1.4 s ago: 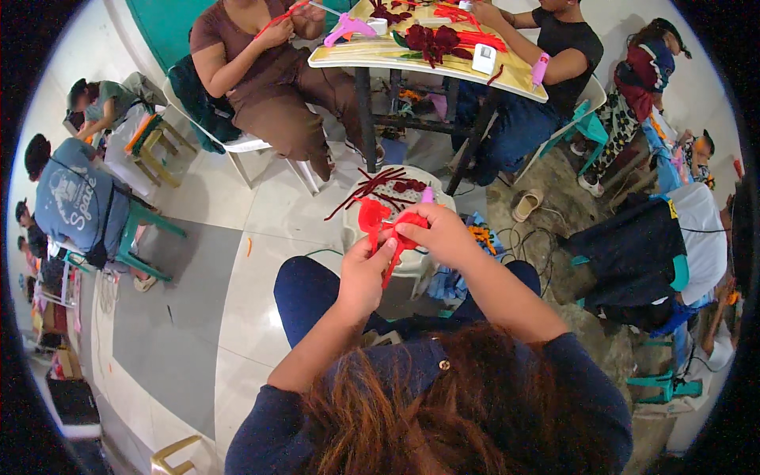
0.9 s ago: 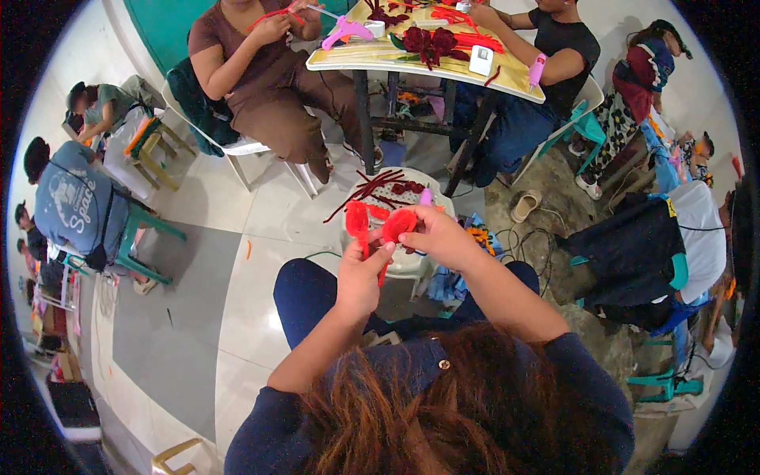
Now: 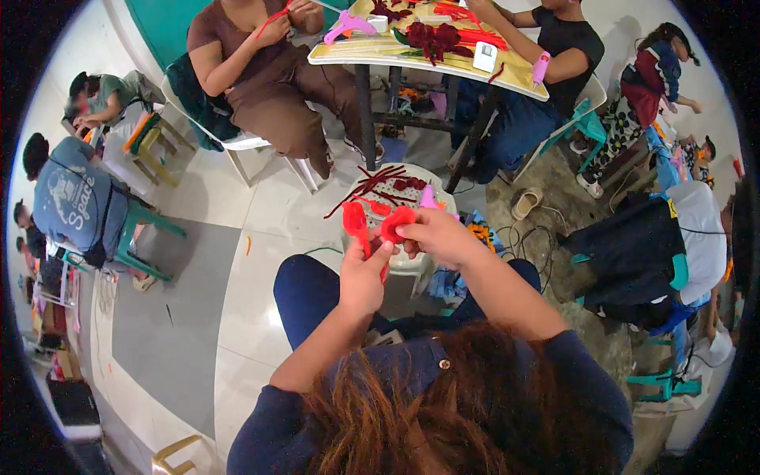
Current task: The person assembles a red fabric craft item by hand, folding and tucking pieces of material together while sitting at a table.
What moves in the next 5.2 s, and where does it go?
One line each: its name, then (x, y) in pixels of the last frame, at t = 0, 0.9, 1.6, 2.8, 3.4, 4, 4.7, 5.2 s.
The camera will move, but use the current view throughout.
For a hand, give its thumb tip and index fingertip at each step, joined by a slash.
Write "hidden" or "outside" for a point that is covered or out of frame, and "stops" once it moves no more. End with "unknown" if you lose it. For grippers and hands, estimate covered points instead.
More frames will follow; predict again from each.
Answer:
red pipe-cleaner flower on a stem: (399, 223) (404, 220) (391, 213) (377, 201) (389, 208) (394, 215) stops
red pipe-cleaner petal: (355, 220) (360, 211) (377, 217) (345, 200) (342, 211) (360, 216) (368, 214) (351, 213)
left hand: (390, 245)/(387, 231) (394, 244)/(372, 210) (387, 240)/(367, 217) (373, 224)/(370, 218) (377, 231)/(375, 229) (374, 238)/(376, 235) (382, 238)/(390, 233) (386, 237)/(390, 228)
right hand: (396, 227)/(393, 232) (396, 229)/(393, 227) (387, 226)/(390, 226) (382, 227)/(375, 220) (392, 233)/(387, 220) (418, 228)/(408, 198) (399, 240)/(395, 209) (401, 238)/(396, 224)

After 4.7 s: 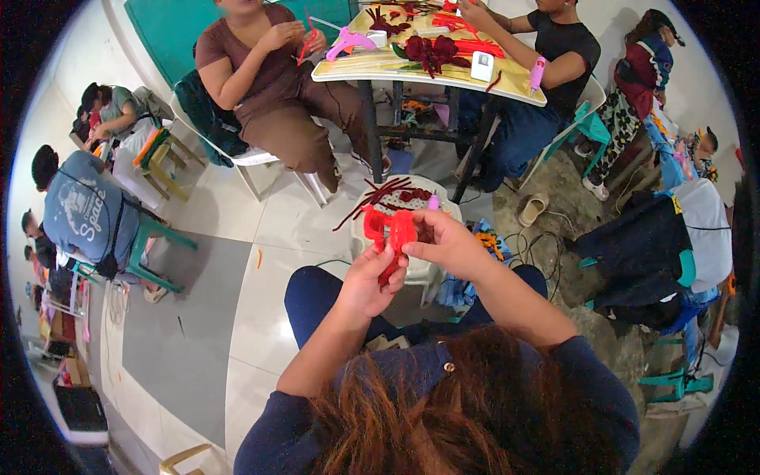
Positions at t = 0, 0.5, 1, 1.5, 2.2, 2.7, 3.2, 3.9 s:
red pipe-cleaner flower on a stem: (404, 227) (403, 225) (406, 230) (407, 233) (412, 238) (403, 228) (405, 236) (374, 221)
red pipe-cleaner petal: (374, 224) (358, 224) (359, 232) (367, 231) (373, 232) (359, 229) (364, 236) (352, 227)
left hand: (388, 247)/(395, 242) (392, 246)/(396, 238) (398, 251)/(390, 235) (401, 254)/(399, 245) (409, 260)/(404, 252) (402, 251)/(397, 237) (406, 259)/(404, 252) (376, 236)/(378, 243)
right hand: (404, 249)/(400, 219) (406, 246)/(401, 234) (408, 241)/(403, 226) (413, 243)/(414, 236) (422, 239)/(425, 233) (420, 237)/(419, 225) (412, 246)/(414, 245) (412, 272)/(412, 262)

